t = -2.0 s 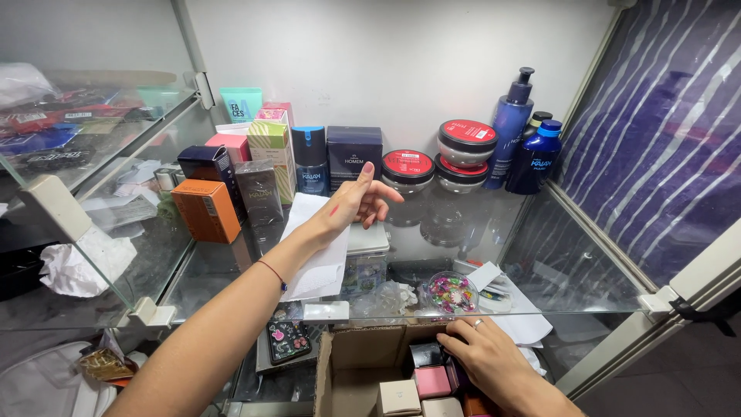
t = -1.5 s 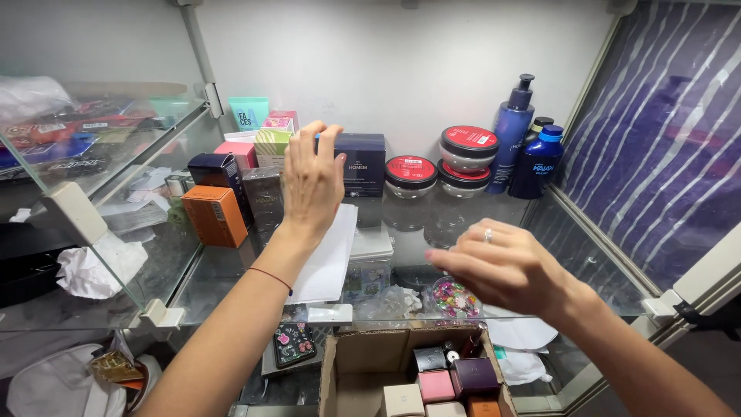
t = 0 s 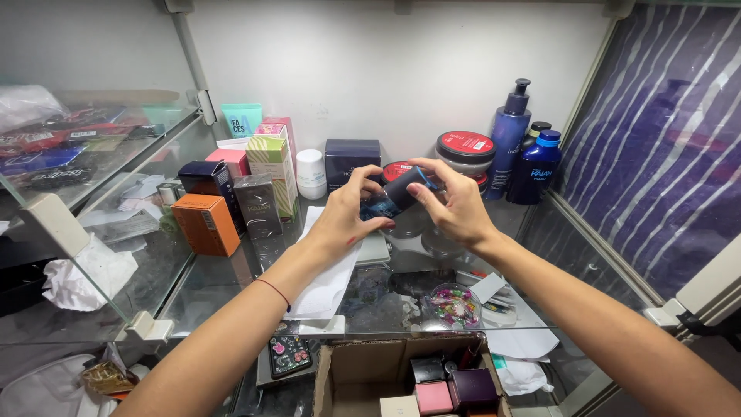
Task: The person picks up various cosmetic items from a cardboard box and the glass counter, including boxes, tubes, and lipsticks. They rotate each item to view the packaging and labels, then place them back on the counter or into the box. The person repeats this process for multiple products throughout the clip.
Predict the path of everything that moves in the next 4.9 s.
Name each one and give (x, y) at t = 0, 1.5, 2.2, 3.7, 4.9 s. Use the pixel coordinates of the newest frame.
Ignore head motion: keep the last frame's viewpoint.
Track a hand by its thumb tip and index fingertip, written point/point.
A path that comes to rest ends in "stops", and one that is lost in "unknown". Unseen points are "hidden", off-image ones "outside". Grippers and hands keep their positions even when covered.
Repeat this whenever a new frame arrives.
dark blue spray bottle: (397, 193) (413, 184) (407, 177) (414, 186) hidden
left hand: (390, 225)/(382, 172) (392, 216)/(374, 173) (368, 173)/(377, 187) (394, 209)/(392, 182) (385, 218)/(384, 198)
right hand: (414, 187)/(412, 161) (454, 153)/(442, 140) (428, 169)/(432, 149) (450, 147)/(430, 149) unknown

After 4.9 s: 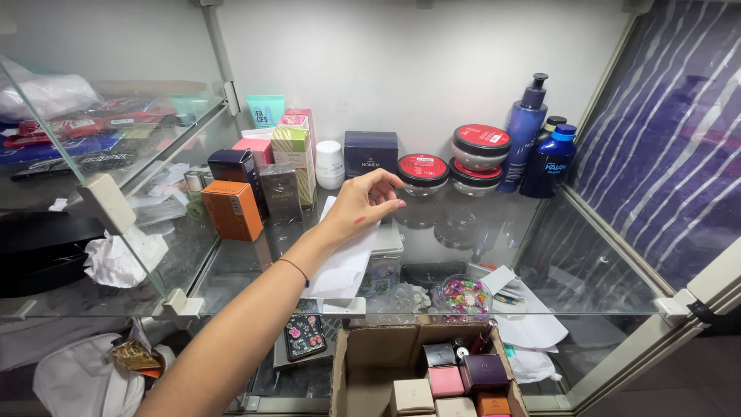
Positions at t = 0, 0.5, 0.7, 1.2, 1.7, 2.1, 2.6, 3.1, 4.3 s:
white roll-on deodorant: (329, 164) (329, 164) (329, 164) (328, 161) (327, 157) (339, 148) (355, 135) (376, 118) (427, 181)
left hand: (403, 206)/(402, 186) (401, 207)/(400, 191) (401, 205)/(400, 191) (331, 186)/(336, 136) (332, 191)/(335, 149) (338, 189)/(333, 142) (327, 181)/(334, 152) (367, 147)/(372, 110) (424, 195)/(414, 155)

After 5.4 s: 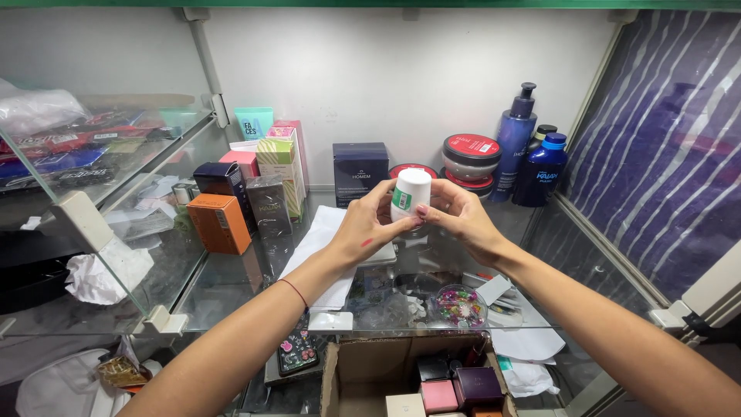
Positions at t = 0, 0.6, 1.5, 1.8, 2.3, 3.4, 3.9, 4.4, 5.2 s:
left hand: (423, 224)/(410, 181) (424, 227)/(408, 188) (418, 214)/(404, 183) (418, 229)/(396, 180) (412, 230)/(403, 183) (394, 215)/(398, 194) (395, 217)/(399, 200) (350, 181)/(356, 178) (245, 221)/(258, 193)
right hand: (414, 212)/(413, 181) (415, 209)/(420, 179) (423, 201)/(427, 165) (420, 198)/(421, 166) (422, 200)/(424, 171) unknown

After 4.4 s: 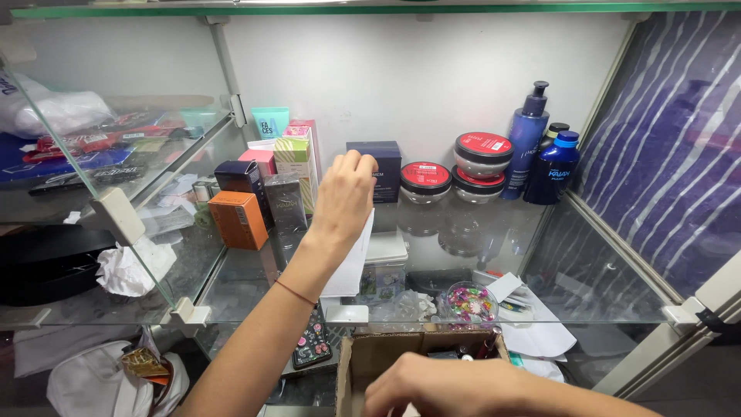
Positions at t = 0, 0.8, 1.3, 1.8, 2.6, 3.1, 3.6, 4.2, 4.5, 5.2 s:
dark grey glossy perfume box: (285, 203) (277, 202) (376, 184) (418, 182) (427, 176) (426, 177) (425, 170) (421, 174) (427, 173) (428, 179)
left hand: (364, 176)/(370, 173) (263, 215)/(275, 188) (362, 191)/(375, 134) (420, 190)/(401, 138) (418, 212)/(409, 176) (423, 218)/(408, 168) (418, 196)/(402, 163) (393, 161)/(402, 183) (418, 193)/(410, 183) (419, 195)/(415, 178)
right hand: outside (424, 198)/(417, 194) (414, 204)/(418, 153) (430, 183)/(434, 151) (459, 152)/(442, 148) (459, 153)/(442, 150) (458, 158)/(454, 137) (441, 166)/(440, 148) (450, 157)/(445, 148) (464, 151)/(446, 149)

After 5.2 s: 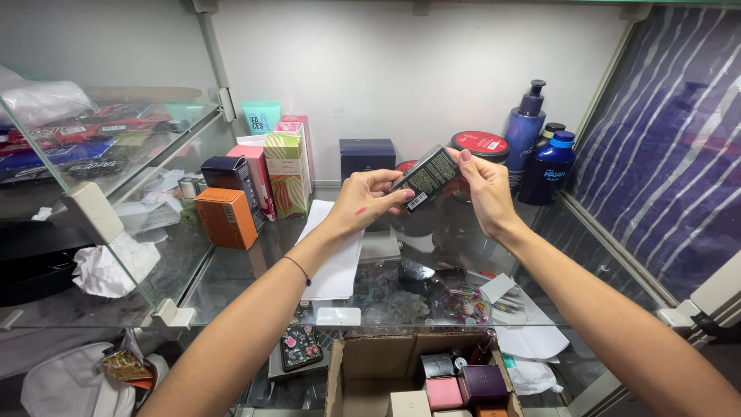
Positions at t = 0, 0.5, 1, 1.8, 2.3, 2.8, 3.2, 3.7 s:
dark grey glossy perfume box: (425, 178) (425, 179) (457, 226) hidden hidden hidden hidden hidden
left hand: (416, 195)/(411, 177) (416, 194)/(411, 178) (373, 153)/(393, 173) (360, 148)/(377, 174) (363, 152)/(367, 152) (368, 186)/(360, 151) (371, 187)/(356, 151) (370, 188)/(352, 150)
right hand: (462, 150)/(443, 148) (445, 161)/(441, 145) (452, 223)/(472, 173) outside unknown

